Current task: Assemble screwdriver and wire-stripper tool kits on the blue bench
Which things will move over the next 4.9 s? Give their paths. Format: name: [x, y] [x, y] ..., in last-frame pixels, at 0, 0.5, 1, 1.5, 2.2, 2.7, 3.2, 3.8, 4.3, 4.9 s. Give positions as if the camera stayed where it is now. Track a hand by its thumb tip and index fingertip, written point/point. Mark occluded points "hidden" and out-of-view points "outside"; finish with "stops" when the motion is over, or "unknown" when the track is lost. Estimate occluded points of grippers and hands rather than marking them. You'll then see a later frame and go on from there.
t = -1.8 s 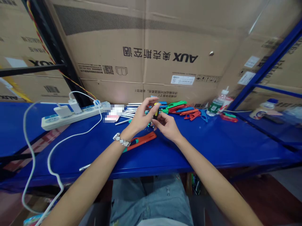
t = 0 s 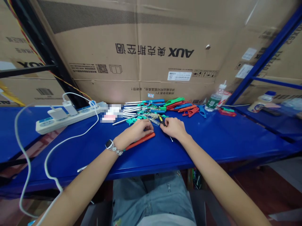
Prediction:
orange long-nozzle lighter body: [140, 141] [140, 141] [140, 141] [138, 140] [142, 124] [150, 127] [155, 136] [157, 136] [157, 137] [158, 138]
left hand: [154, 130]/[153, 133] [153, 128]/[153, 131] [150, 119]/[150, 121] [145, 124]/[146, 127] [131, 103]/[131, 104] [137, 92]/[139, 103] [144, 102]/[141, 114] [152, 111]/[151, 115] [147, 103]/[148, 110] [135, 82]/[140, 92]
right hand: [162, 125]/[166, 128] [159, 123]/[164, 122] [148, 132]/[149, 128] [150, 134]/[150, 131] [141, 127]/[144, 122] [145, 113]/[143, 120] [144, 114]/[145, 121] [148, 107]/[148, 119] [145, 112]/[146, 120] [145, 112]/[147, 121]

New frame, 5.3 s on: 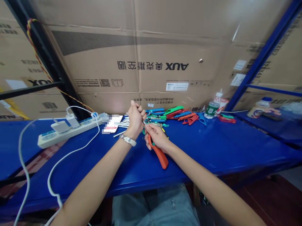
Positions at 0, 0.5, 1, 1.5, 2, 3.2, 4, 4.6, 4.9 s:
orange long-nozzle lighter body: [158, 151] [161, 146] [160, 147] [158, 143] [152, 139] [153, 134] [150, 123] [146, 121] [150, 124]
left hand: [129, 96]/[137, 107] [140, 115]/[141, 119] [141, 127]/[146, 122] [157, 135]/[150, 136] [152, 130]/[154, 129] [151, 130]/[151, 126] [149, 121]/[148, 120] [144, 119]/[143, 120] [142, 120]/[141, 120]
right hand: [143, 124]/[145, 132] [152, 118]/[154, 127] [150, 120]/[152, 128] [155, 118]/[155, 123] [148, 124]/[143, 124] [147, 126]/[142, 121] [149, 124]/[148, 122] [150, 114]/[149, 116] [150, 113]/[149, 117]

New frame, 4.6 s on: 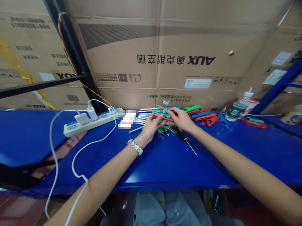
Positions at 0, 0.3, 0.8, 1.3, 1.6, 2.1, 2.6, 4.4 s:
orange long-nozzle lighter body: [163, 118] [167, 122] [168, 122] [155, 128] [157, 110] [164, 113] [162, 115] [204, 120]
orange lighter casing half: [166, 111] [165, 110] [165, 112] [167, 111] [168, 112] [168, 108] [172, 105] [211, 116]
left hand: [161, 115]/[160, 117] [159, 117]/[159, 117] [159, 117]/[159, 117] [155, 116]/[156, 112] [156, 114]/[157, 113] [163, 114]/[163, 117] [161, 117]/[159, 119] [201, 122]/[198, 118]
right hand: [167, 111]/[165, 113] [166, 110]/[164, 114] [166, 113]/[163, 113] [167, 113]/[165, 113] [166, 115]/[165, 114] [169, 107]/[169, 114] [173, 102]/[173, 109] [203, 122]/[198, 116]

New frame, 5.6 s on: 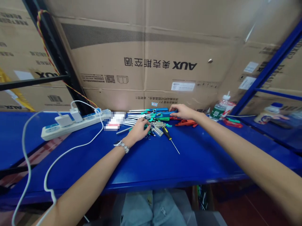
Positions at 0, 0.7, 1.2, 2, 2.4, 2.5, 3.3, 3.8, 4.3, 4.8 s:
black and yellow screwdriver: [169, 138] [169, 138] [169, 138] [169, 136] [168, 135] [169, 135] [168, 122] [168, 122] [164, 124] [162, 125]
blue long-nozzle lighter: hidden [193, 115] [167, 123] [150, 147] [154, 145] [154, 144] [153, 148] [151, 145] [149, 144] [148, 143]
left hand: [150, 125]/[150, 127] [153, 123]/[154, 119] [156, 124]/[159, 118] [149, 144]/[148, 144] [168, 151]/[166, 144] [167, 149]/[165, 142] [159, 145]/[157, 142] [163, 151]/[161, 143] [160, 146]/[157, 142] [160, 147]/[157, 142]
right hand: [171, 115]/[170, 113] [201, 110]/[201, 110] [174, 119]/[173, 120] [157, 141]/[156, 144] [166, 135]/[170, 133] [166, 135]/[170, 135] [162, 120]/[169, 121] [163, 121]/[168, 122] [157, 126]/[163, 124] [158, 130]/[161, 129]

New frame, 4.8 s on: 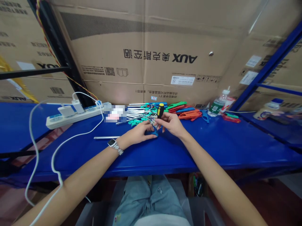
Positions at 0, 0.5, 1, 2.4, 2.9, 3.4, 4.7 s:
left hand: [157, 137]/[155, 134] [167, 105]/[169, 106] [162, 105]/[165, 107] [165, 109]/[163, 108] [164, 108]/[165, 109] [163, 109]/[164, 107] [164, 109]/[163, 106]

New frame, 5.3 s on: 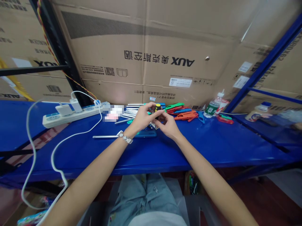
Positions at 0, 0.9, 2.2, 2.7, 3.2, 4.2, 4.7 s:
black and yellow screwdriver: [157, 114] [158, 114] [163, 114] [161, 115] stops
left hand: [164, 110]/[159, 111] [163, 111]/[159, 109] [157, 120]/[157, 120] [156, 136]/[153, 134] stops
right hand: [151, 119]/[155, 119] [152, 119]/[155, 118] [158, 114]/[160, 116] [156, 115]/[158, 118] [155, 117]/[158, 118] stops

